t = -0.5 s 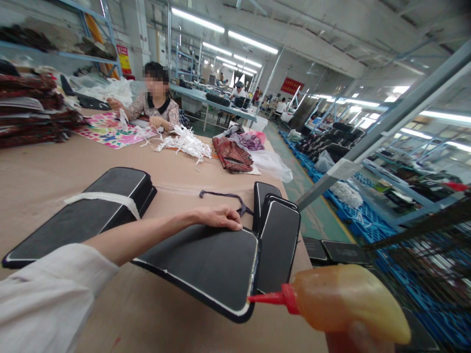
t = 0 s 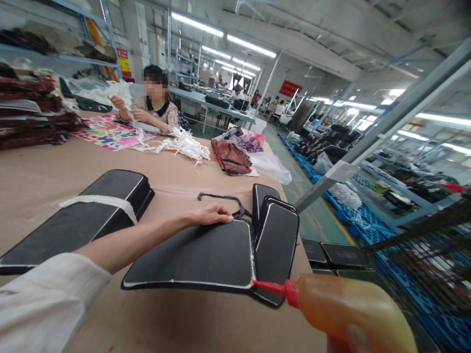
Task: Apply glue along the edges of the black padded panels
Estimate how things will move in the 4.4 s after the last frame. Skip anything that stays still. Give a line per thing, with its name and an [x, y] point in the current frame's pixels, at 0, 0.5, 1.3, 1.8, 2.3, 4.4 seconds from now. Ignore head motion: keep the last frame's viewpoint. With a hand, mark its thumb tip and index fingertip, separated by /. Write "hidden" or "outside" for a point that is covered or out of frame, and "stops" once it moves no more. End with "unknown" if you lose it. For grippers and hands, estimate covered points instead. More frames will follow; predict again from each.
black padded panel with white edging: [197, 257] [199, 271] [192, 276] [190, 280] [192, 285] [203, 283]
glue squeeze bottle with red nozzle: hidden [347, 300] [332, 278] [327, 279] [325, 286] [336, 295]
left hand: [235, 221]/[226, 227] [232, 216]/[224, 222] [228, 218]/[220, 223] [228, 219]/[220, 225] [230, 222]/[221, 226] [206, 247]/[219, 234]

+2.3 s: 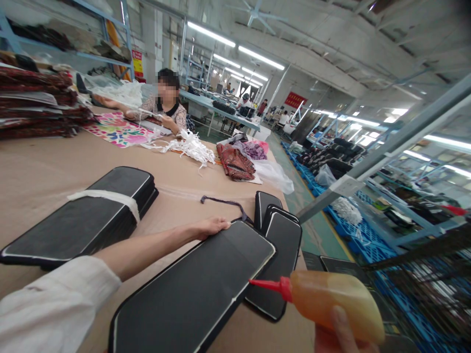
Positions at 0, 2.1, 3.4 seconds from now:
black padded panel with white edging: [195, 290] [206, 289] [212, 289]
glue squeeze bottle with red nozzle: [333, 302] [346, 312] [335, 320]
left hand: [236, 227]/[227, 232] [212, 251]/[224, 239] [218, 243]/[227, 238]
right hand: [323, 309]/[335, 312] [352, 317]/[354, 309] [339, 332]/[348, 314]

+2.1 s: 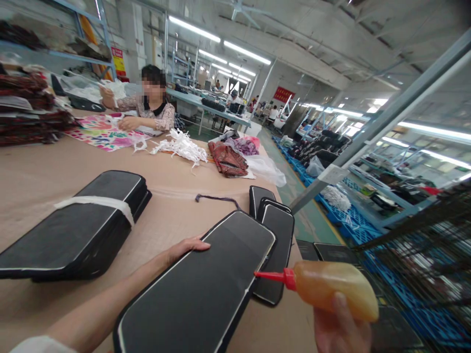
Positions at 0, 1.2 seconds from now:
glue squeeze bottle with red nozzle: [331, 287] [323, 296]
left hand: [208, 246]/[219, 234] [213, 238]/[222, 233]
right hand: [336, 290]/[339, 284] [326, 305]/[335, 289]

